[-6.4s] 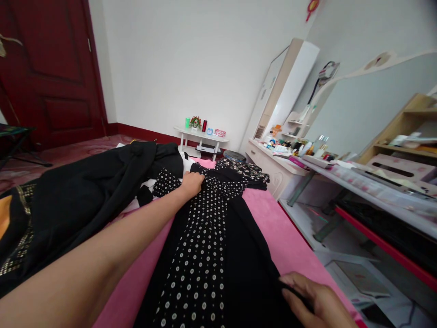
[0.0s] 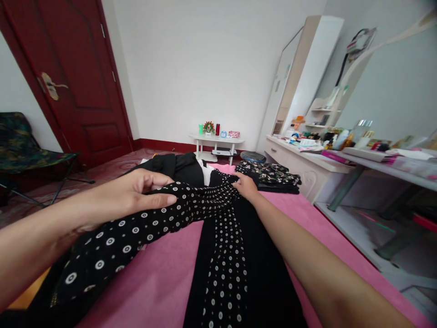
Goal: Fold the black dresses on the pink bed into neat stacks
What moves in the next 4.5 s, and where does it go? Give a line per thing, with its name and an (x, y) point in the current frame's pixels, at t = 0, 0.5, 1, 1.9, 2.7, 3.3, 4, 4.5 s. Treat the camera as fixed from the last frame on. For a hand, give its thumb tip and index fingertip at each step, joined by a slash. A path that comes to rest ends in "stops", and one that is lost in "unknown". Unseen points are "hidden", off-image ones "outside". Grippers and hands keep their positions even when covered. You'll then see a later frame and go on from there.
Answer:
black dress with white polka dots: (229, 232) (229, 234) (234, 235) (236, 243) (239, 227) (239, 255) (239, 277) (238, 282)
right hand: (235, 185)/(233, 177) (238, 175)/(235, 174) (255, 199)/(254, 200) (278, 299)/(274, 306) (245, 179)/(246, 181) (250, 200)/(248, 190) outside outside

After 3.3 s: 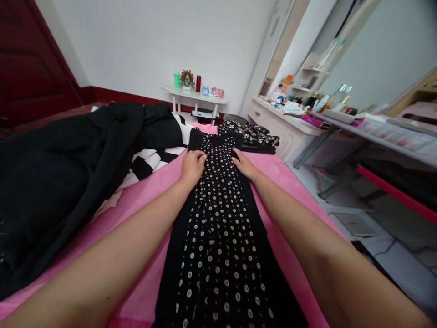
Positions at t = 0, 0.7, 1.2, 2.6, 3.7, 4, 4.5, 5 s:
black dress with white polka dots: (218, 205) (218, 220) (217, 224) (237, 206) (218, 176) (218, 176) (221, 175) (217, 175)
left hand: (205, 156)/(207, 157) (277, 221)/(270, 221) (271, 210)/(258, 215) (203, 158)/(198, 163) (203, 155)/(202, 149) unknown
right hand: (231, 159)/(230, 149) outside/(302, 306) outside (274, 187)/(257, 189) (242, 159)/(243, 159) (237, 167)/(235, 168) (241, 165)/(238, 166) (240, 164)/(238, 166)

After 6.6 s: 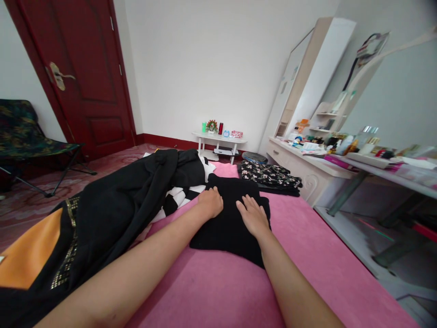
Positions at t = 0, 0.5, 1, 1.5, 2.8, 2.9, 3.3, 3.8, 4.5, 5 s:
left hand: (221, 197)/(216, 188) (222, 193)/(218, 191) (221, 195)/(220, 188) (227, 196)/(221, 188) (211, 221)/(199, 224) (212, 223)/(201, 226) (211, 223)/(204, 225) (208, 232)/(202, 234) (238, 219)/(241, 206) (220, 190)/(211, 182)

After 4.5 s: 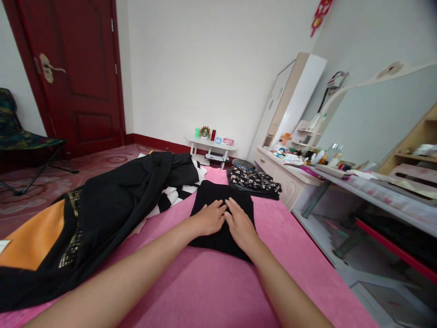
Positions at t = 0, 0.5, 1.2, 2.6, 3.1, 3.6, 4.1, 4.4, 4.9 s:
black dress with white polka dots: (223, 219) (220, 219) (247, 152) (230, 215) stops
left hand: (226, 214)/(228, 204) (210, 191)/(203, 184) (220, 160)/(217, 138) (212, 201)/(213, 202) (204, 199)/(204, 201) (224, 225)/(217, 213) (206, 210)/(211, 202) (190, 217)/(196, 211) (210, 244)/(208, 237)
right hand: (228, 211)/(228, 200) (234, 196)/(245, 193) unknown

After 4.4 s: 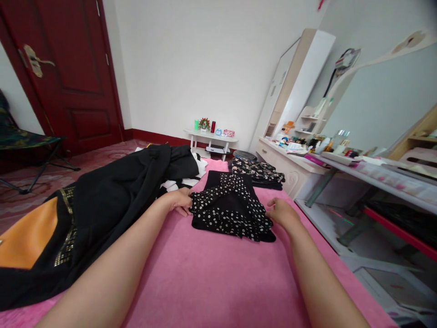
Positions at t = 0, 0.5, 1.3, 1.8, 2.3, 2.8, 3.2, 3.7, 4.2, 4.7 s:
left hand: (190, 210)/(197, 204) (212, 236)/(209, 229) (224, 193)/(228, 191) (207, 182)/(206, 183) (225, 183)/(228, 181) (221, 185)/(219, 180) (224, 186)/(222, 179) (225, 188)/(226, 180) (225, 189)/(228, 181) (224, 187)/(218, 178)
right hand: (267, 213)/(266, 206) (240, 240)/(246, 237) (242, 203)/(239, 203) (241, 203)/(239, 202) (242, 203)/(238, 203) (244, 186)/(244, 189) (248, 185)/(249, 190) (256, 195)/(256, 192) (241, 181)/(244, 184) (248, 187)/(248, 186)

